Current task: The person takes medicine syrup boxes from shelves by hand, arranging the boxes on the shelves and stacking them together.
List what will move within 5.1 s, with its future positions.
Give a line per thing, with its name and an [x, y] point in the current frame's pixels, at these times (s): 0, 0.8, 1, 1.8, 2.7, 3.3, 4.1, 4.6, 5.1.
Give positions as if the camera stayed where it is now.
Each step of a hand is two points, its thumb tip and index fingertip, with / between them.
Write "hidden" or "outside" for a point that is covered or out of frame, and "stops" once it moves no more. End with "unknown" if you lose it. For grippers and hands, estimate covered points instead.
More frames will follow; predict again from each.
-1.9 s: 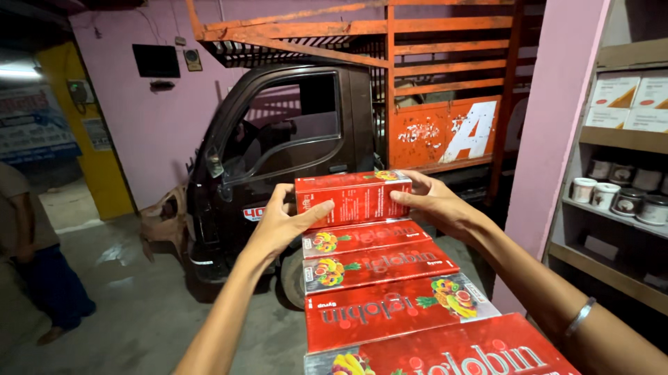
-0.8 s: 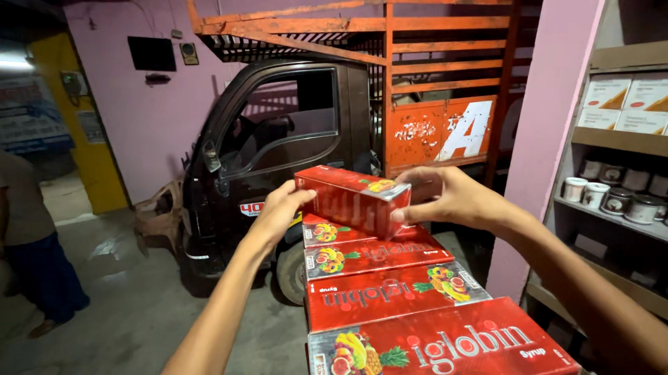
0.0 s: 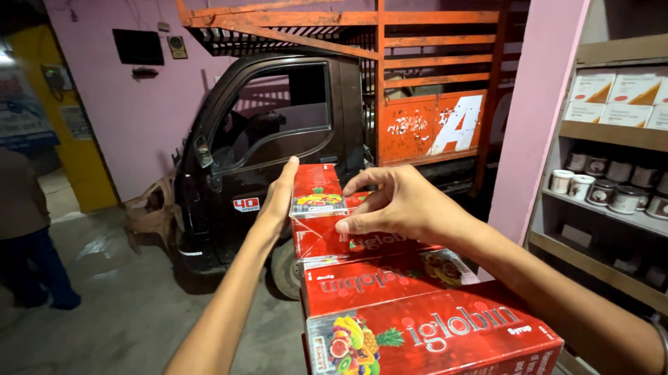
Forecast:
red iglobin syrup box: [317, 208] [328, 204] [327, 203] [330, 206] [546, 254] hidden hidden hidden hidden
left hand: [291, 159]/[315, 176] [294, 163]/[319, 174] [295, 162]/[322, 175] [297, 166]/[324, 179] outside/[618, 16] outside outside outside outside
right hand: [343, 228]/[348, 201] [358, 231]/[354, 195] [358, 237]/[351, 195] [366, 240]/[357, 200] outside outside outside outside outside

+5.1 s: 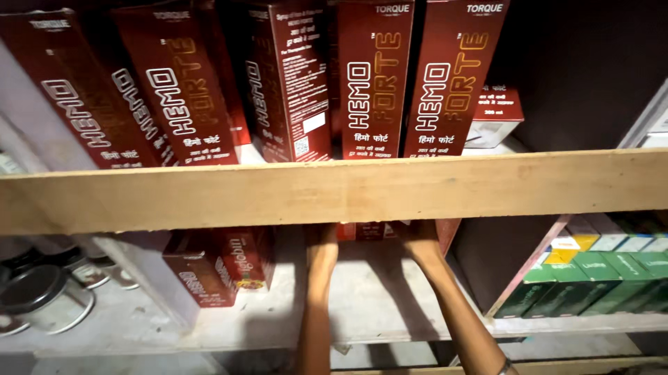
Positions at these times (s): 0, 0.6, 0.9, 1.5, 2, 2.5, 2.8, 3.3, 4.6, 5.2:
red and white Hemo Plus box: [369, 230] [369, 230] hidden hidden hidden hidden hidden [371, 261] hidden hidden
red and white Hemo Plus box: hidden hidden hidden hidden hidden hidden [425, 250] [411, 264] hidden hidden
small red medicine box: [347, 231] [340, 233] [335, 236] [321, 243] [296, 257] [291, 251] stops
left hand: [331, 212]/[324, 203] [331, 218]/[323, 205] [346, 232]/[329, 210] [334, 266]/[323, 243] [297, 240]/[281, 224] [347, 214]/[339, 202] [355, 213]/[345, 201] [383, 265]/[355, 260] unknown
right hand: [389, 218]/[399, 207] [377, 211]/[380, 191] [373, 209]/[376, 184] [330, 261]/[343, 240] [387, 227]/[398, 213] [421, 223]/[436, 215] [411, 236]/[434, 225] [400, 270]/[404, 271] unknown

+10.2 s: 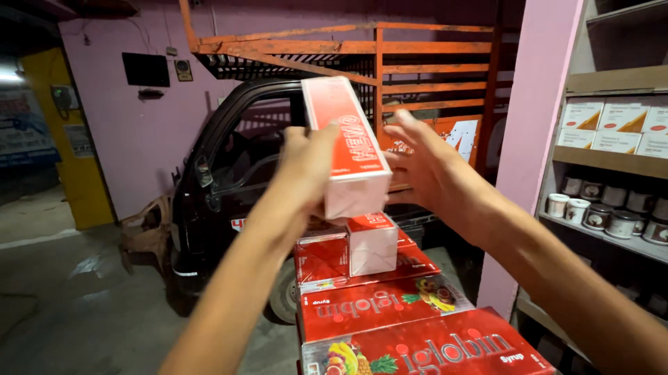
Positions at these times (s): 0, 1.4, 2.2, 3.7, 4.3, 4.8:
red iglobin syrup box: [322, 253] [311, 226] [317, 223] [339, 229] hidden hidden
red and white Hemo Plus box: [344, 146] [399, 214] [407, 218] [428, 225] hidden hidden
red and white Hemo Plus box: [372, 243] [356, 221] [364, 220] [383, 228] hidden hidden
left hand: [330, 122]/[325, 131] [290, 185]/[311, 198] [295, 184]/[314, 197] [283, 121]/[289, 140] outside outside
right hand: [411, 122]/[378, 132] [393, 178]/[379, 208] [390, 182]/[376, 191] [479, 140]/[454, 150] outside outside

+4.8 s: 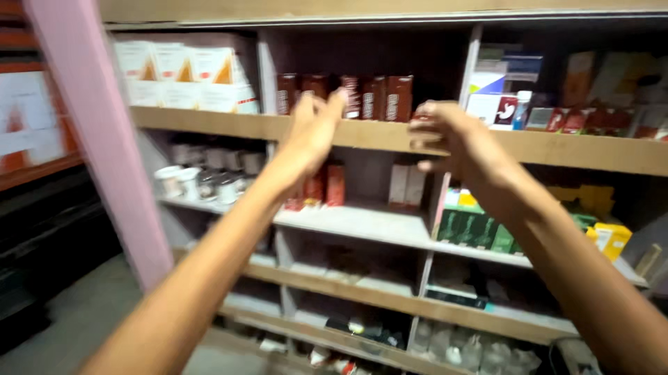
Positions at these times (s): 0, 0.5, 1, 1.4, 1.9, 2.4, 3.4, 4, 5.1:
red and white Hemo Plus box: [399, 184] [399, 184] [395, 191] [391, 195] [413, 223] outside hidden hidden hidden
red and white Hemo Plus box: [416, 186] [416, 186] [415, 193] [414, 198] [459, 240] outside hidden hidden hidden
left hand: [345, 96]/[331, 120] [392, 186]/[381, 183] [402, 202]/[400, 187] [394, 203]/[392, 193] [399, 183]/[428, 193] [454, 333]/[453, 330] unknown
right hand: [435, 109]/[419, 119] [408, 192]/[419, 187] [406, 201]/[418, 190] [405, 205]/[415, 200] [477, 198]/[448, 212] [600, 358]/[545, 345] unknown

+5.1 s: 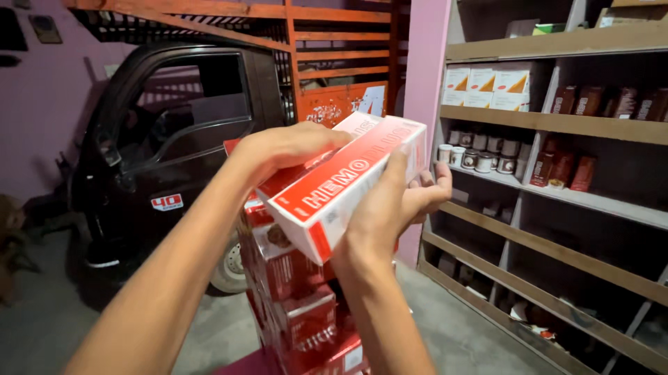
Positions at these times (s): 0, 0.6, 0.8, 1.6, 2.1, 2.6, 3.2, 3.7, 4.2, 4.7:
red and white Hemo Plus box: [313, 161] [310, 142] [316, 143] [298, 149] [293, 145] [296, 150] [323, 151] [323, 151] hidden hidden
red and white Hemo Plus box: [350, 187] [313, 191] [313, 195] [315, 186] [318, 179] [320, 181] [347, 177] [347, 177] hidden hidden
left hand: [351, 140]/[347, 164] [336, 165]/[328, 145] [338, 179]/[327, 143] [239, 160]/[238, 143] [240, 150]/[217, 161] [239, 149]/[226, 164] [254, 122]/[219, 109] [478, 100]/[439, 91] [576, 104]/[571, 99] [578, 124]/[576, 131]
right hand: [403, 152]/[431, 163] [367, 164]/[413, 150] [409, 136]/[423, 124] [381, 123]/[360, 144] [372, 118]/[350, 145] [377, 117]/[354, 144] [454, 104]/[433, 103] [587, 110]/[556, 95] outside outside

